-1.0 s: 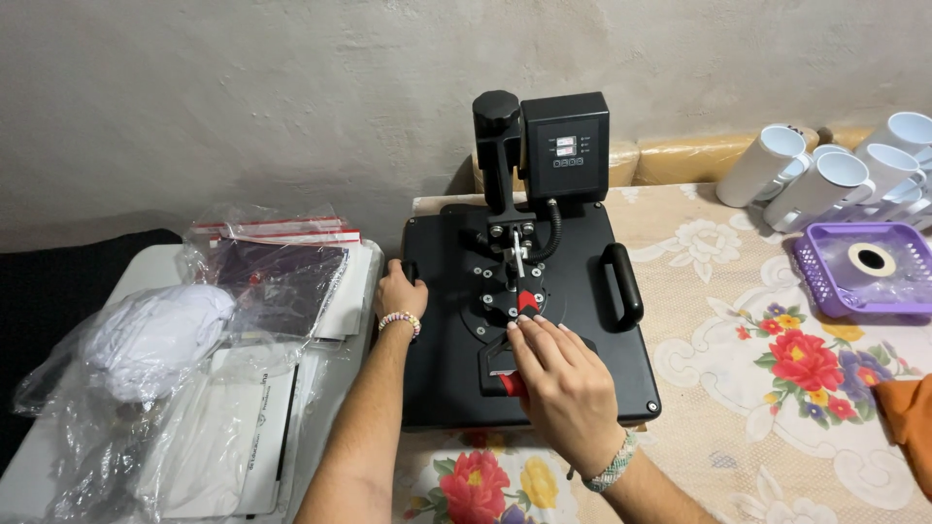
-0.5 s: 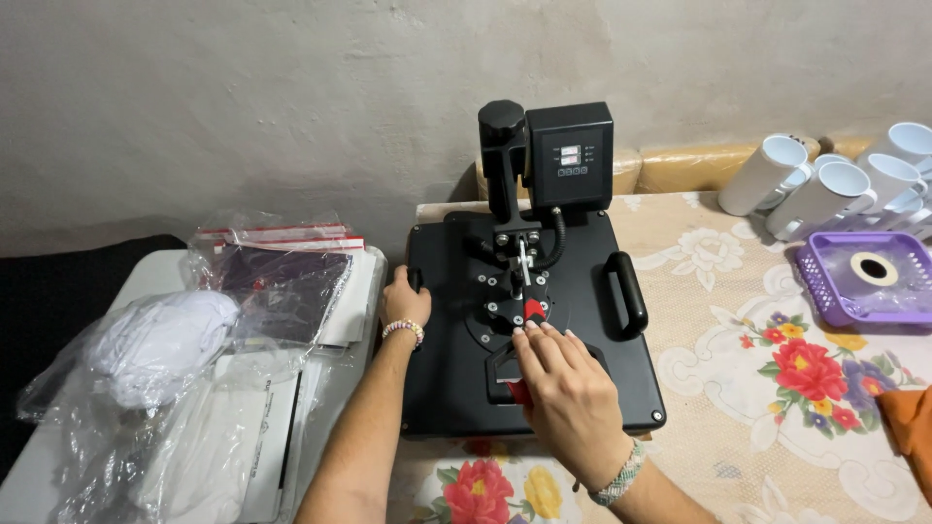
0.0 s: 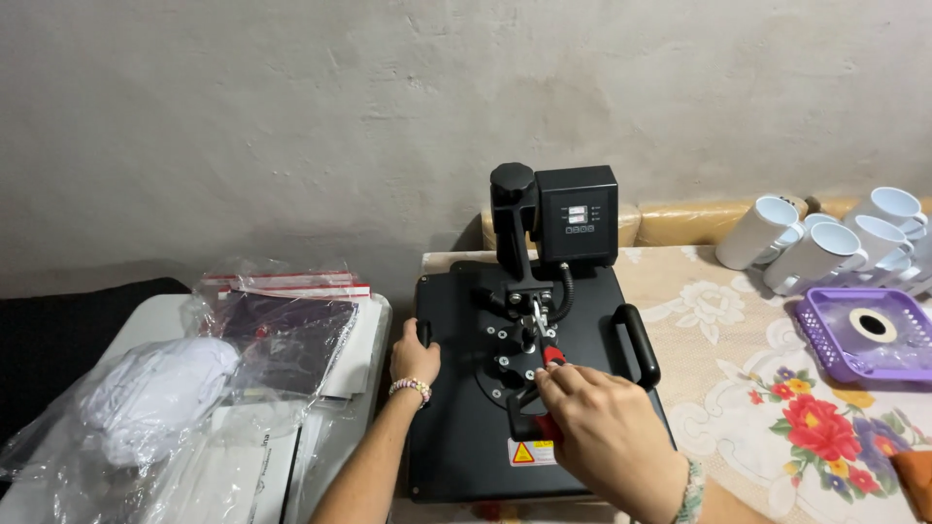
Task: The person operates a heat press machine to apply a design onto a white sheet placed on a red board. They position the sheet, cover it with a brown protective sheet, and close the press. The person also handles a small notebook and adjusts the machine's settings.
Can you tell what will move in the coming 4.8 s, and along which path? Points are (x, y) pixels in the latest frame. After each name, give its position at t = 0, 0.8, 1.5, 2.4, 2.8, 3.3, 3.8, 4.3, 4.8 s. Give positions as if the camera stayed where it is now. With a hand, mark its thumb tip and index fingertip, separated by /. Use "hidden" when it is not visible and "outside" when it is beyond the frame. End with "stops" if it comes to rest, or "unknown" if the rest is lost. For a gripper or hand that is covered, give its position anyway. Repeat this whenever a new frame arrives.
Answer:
black swing-away heat press: (533, 367) (538, 367) (577, 361) (635, 270) stops
brown protective sheet: hidden hidden (507, 387) (507, 387) (507, 387) (515, 391) (524, 385) (556, 486) outside
left hand: (431, 347)/(417, 322) (434, 342)/(414, 332) (492, 362)/(479, 365) (644, 316)/(634, 329) (613, 387)/(613, 383) outside/(398, 470) (384, 478)/(397, 460) outside outside
right hand: (553, 407)/(539, 375) (511, 178)/(509, 179) (880, 355)/(877, 329) (717, 503)/(713, 482) (680, 489)/(654, 463) (654, 469)/(653, 457) (681, 455)/(676, 449) outside unknown

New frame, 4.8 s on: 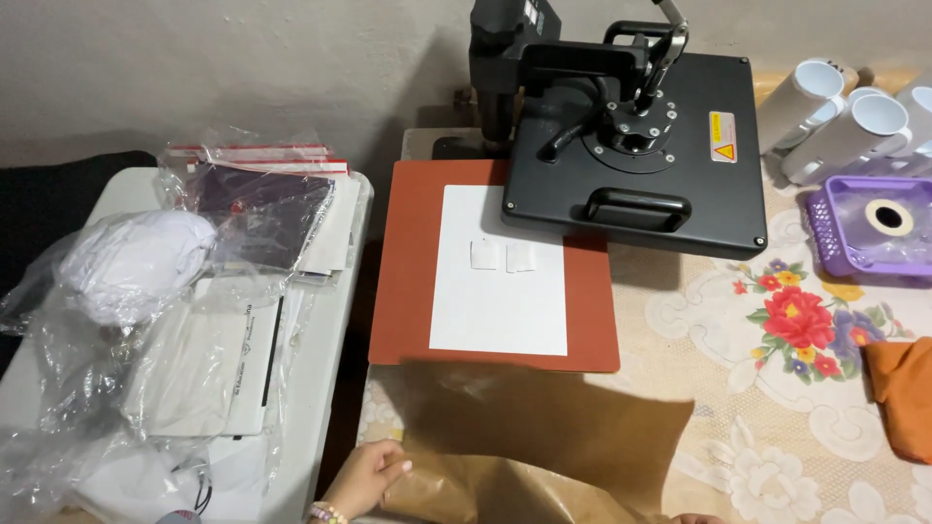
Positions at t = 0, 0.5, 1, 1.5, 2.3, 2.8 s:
brown protective sheet: (539, 451) (528, 442) (518, 431) stops
left hand: (409, 462)/(401, 470) (429, 412)/(425, 413) (475, 239)/(482, 240) (479, 238)/(488, 245) (479, 238)/(486, 242) (474, 242)/(479, 243)

